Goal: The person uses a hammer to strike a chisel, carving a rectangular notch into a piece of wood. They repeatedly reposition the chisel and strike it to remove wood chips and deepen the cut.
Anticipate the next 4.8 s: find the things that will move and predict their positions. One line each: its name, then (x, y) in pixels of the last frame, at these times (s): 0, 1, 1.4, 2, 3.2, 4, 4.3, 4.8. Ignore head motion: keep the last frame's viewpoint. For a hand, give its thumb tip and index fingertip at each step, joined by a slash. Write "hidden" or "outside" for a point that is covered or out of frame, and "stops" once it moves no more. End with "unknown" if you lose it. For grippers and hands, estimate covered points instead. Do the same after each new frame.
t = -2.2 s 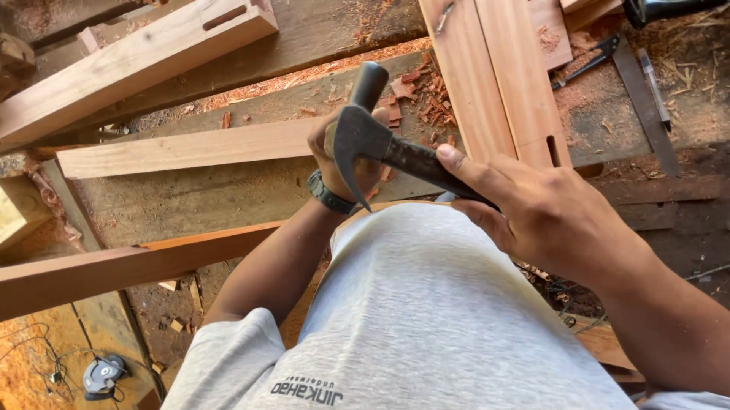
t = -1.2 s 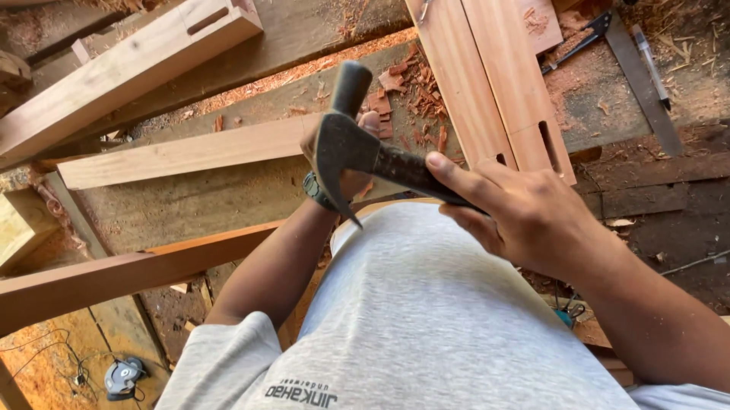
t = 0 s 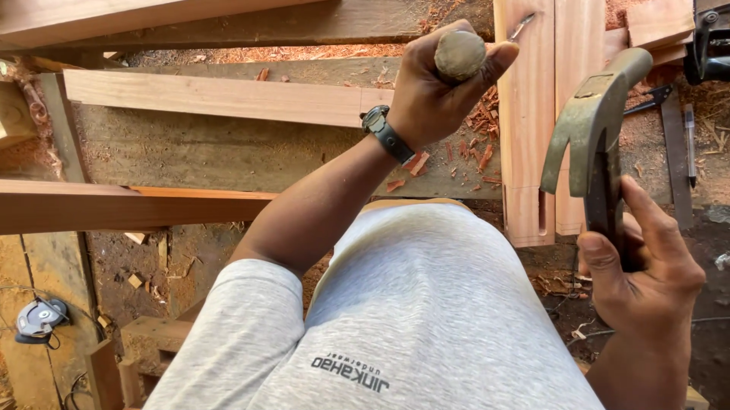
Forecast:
claw hammer with dark handle: (601, 159) (484, 143) (584, 150) (547, 198) (445, 121) (433, 121) (477, 143) (433, 127)
wooden-handled chisel: (460, 56) (423, 101) (504, 27) (467, 32) hidden hidden (427, 99) (431, 61)
left hand: (511, 53)/(463, 79) (479, 105)/(464, 109) (542, 58)/(539, 61) (478, 72)/(469, 41) (436, 121)/(455, 73) (425, 134)/(450, 83) (425, 128)/(437, 93) (418, 138)/(436, 91)
right hand: (586, 240)/(627, 185) (525, 221)/(543, 157) (565, 245)/(617, 193) (496, 261)/(556, 226) (451, 206)/(479, 150) (453, 215)/(485, 161) (462, 222)/(509, 177) (450, 209)/(476, 156)

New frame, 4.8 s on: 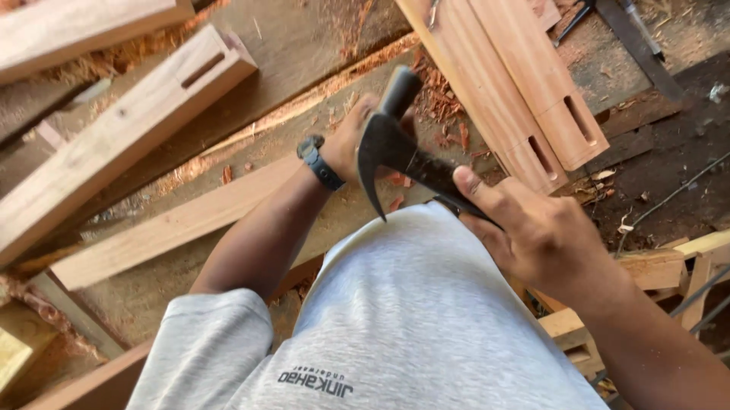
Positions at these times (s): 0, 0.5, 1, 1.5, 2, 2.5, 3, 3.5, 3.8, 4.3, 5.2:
claw hammer with dark handle: (414, 163) (492, 135) (548, 121) (538, 118) (534, 120) (543, 117) (538, 112) (468, 126) (444, 142) (463, 135) (489, 129)
wooden-handled chisel: (377, 104) (359, 63) (389, 65) (393, 70) (392, 78) (391, 80) (392, 90) (385, 118) (377, 94) (364, 52) (394, 89)
left hand: (399, 166)/(392, 117) (427, 57)/(411, 75) (434, 83)/(391, 96) (429, 88)/(387, 92) (429, 94)/(386, 105) (427, 96)/(383, 104) (425, 102)/(388, 116) (413, 130)/(394, 138) (425, 153)/(406, 121) (415, 66)/(386, 75) (419, 111)/(394, 118)
right hand: (471, 226)/(469, 172) (525, 220)/(545, 160) (559, 211)/(590, 146) (553, 217)/(587, 145) (550, 215)/(585, 140) (558, 213)/(593, 128) (554, 209)/(589, 123) (515, 204)/(532, 145) (501, 216)/(497, 154) (512, 216)/(525, 153) (529, 211)/(552, 149)

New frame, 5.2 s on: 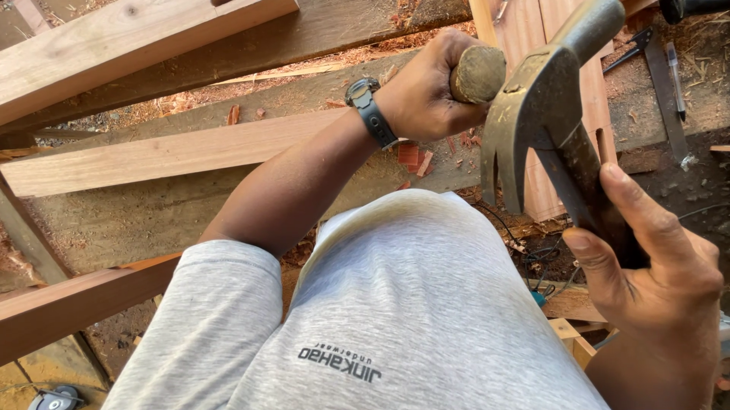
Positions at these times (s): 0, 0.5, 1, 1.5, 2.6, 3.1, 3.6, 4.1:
claw hammer with dark handle: (559, 142) (513, 139) (638, 150) (672, 143) (691, 116) (690, 115) (547, 140) (564, 143)
wooden-handled chisel: (478, 74) (473, 47) (466, 12) (464, 115) (480, 121) (482, 122) (461, 156) (453, 158)
left hand: (496, 105)/(467, 104) (496, 138)/(474, 130) (524, 31)/(503, 38) (526, 101)/(510, 119) (536, 103)/(506, 129) (538, 105)/(511, 130) (511, 146)/(496, 139) (511, 147)/(497, 138)
right hand: (576, 233)/(619, 179) (547, 230)/(573, 169) (622, 244)/(640, 184) (626, 160)/(634, 132) (640, 139)/(650, 103) (635, 130)/(656, 91) (573, 131)/(525, 85) (575, 149)/(537, 84)

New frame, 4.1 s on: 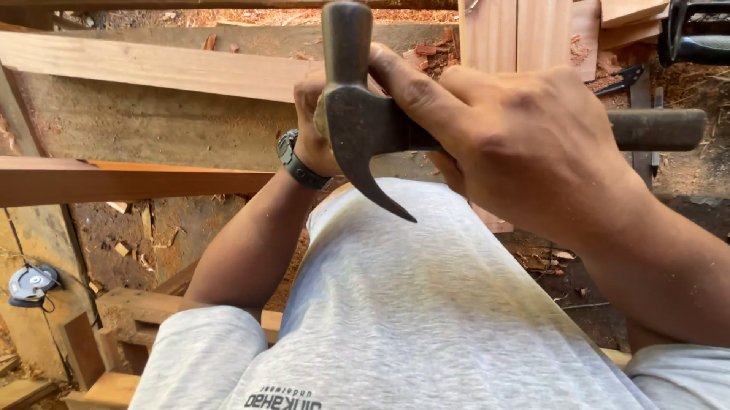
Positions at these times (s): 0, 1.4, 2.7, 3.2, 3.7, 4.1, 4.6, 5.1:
claw hammer with dark handle: (411, 125) (440, 110) (409, 123) (416, 123) (547, 76) (524, 58) (382, 101) (386, 93)
wooden-handled chisel: (322, 116) (359, 96) (329, 111) (330, 73) (330, 20) (318, 38) (316, 62) (314, 82)
left hand: (378, 122)/(377, 113) (414, 114)/(416, 84) (384, 143)/(376, 111) (398, 115)/(390, 105) (387, 2)/(383, 7) (368, 29)/(356, 33) (372, 66)/(373, 60) (331, 57)/(371, 68)
right hand: (430, 138)/(380, 51) (447, 135)/(426, 40) (422, 140)/(396, 56) (428, 135)/(401, 60) (528, 96)/outside (490, 100)/outside (398, 129)/(372, 41) (396, 125)/(353, 55)

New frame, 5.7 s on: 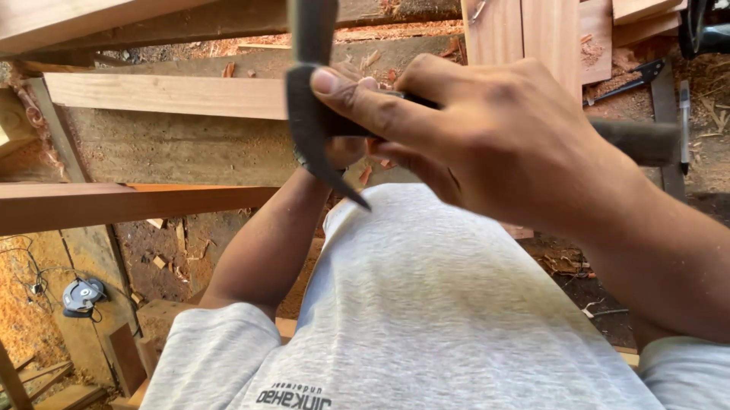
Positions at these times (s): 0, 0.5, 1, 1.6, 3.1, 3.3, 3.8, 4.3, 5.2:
claw hammer with dark handle: (359, 114) (352, 112) (412, 92) (414, 92) (392, 94) (372, 84) (429, 83) (515, 93) (440, 129)
wooden-handled chisel: hidden hidden (428, 25) (324, 76) (325, 85) (323, 83) (318, 75) (309, 62) (335, 102)
left hand: (358, 95)/(346, 77) (370, 100)/(360, 89) (451, 36)/(452, 30) (378, 50)/(374, 68) (375, 75)/(364, 72) (383, 73)/(370, 76) (410, 81)/(396, 88) (367, 55)/(342, 57) (379, 81)/(378, 95)
right hand: (379, 144)/(332, 77) (371, 139)/(340, 72) (425, 130)/(406, 49) (426, 132)/(405, 45) (412, 129)/(361, 65) (396, 121)/(373, 39) (431, 119)/(419, 35) (507, 130)/(525, 51) (451, 171)/(435, 80)

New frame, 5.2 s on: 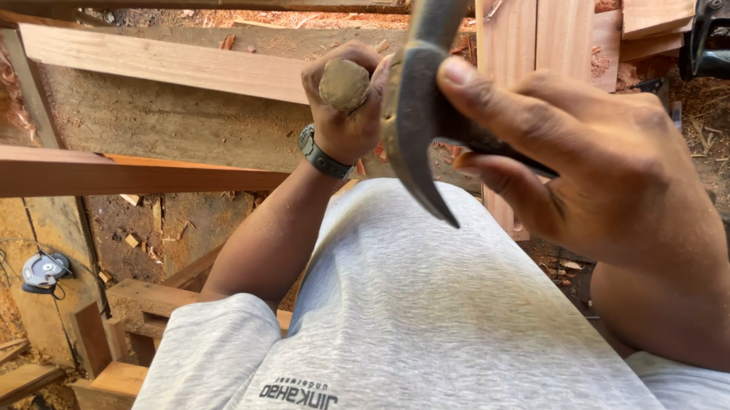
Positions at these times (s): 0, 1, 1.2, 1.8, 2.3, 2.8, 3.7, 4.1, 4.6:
claw hammer with dark handle: (459, 120) (421, 117) (443, 99) (473, 103) (432, 109) (424, 103) (424, 112) (423, 119) (552, 101)
wooden-handled chisel: (343, 85) (353, 106) (368, 50) (347, 79) (344, 106) (345, 89) (346, 102) (352, 99) outside
left hand: (392, 67)/(388, 83) (396, 109)/(374, 76) (408, 54)/(402, 64) (400, 58)/(390, 82) (387, 117)/(355, 73) (395, 106)/(384, 91) (390, 99)/(371, 79) (398, 89)/(373, 75) outside
right hand: (465, 163)/(461, 67) (434, 150)/(410, 78) (452, 144)/(433, 67) (471, 148)/(467, 59) (447, 150)/(429, 64) (438, 152)/(409, 70) (436, 151)/(412, 78) (434, 157)/(406, 91) (525, 139)/(551, 56)

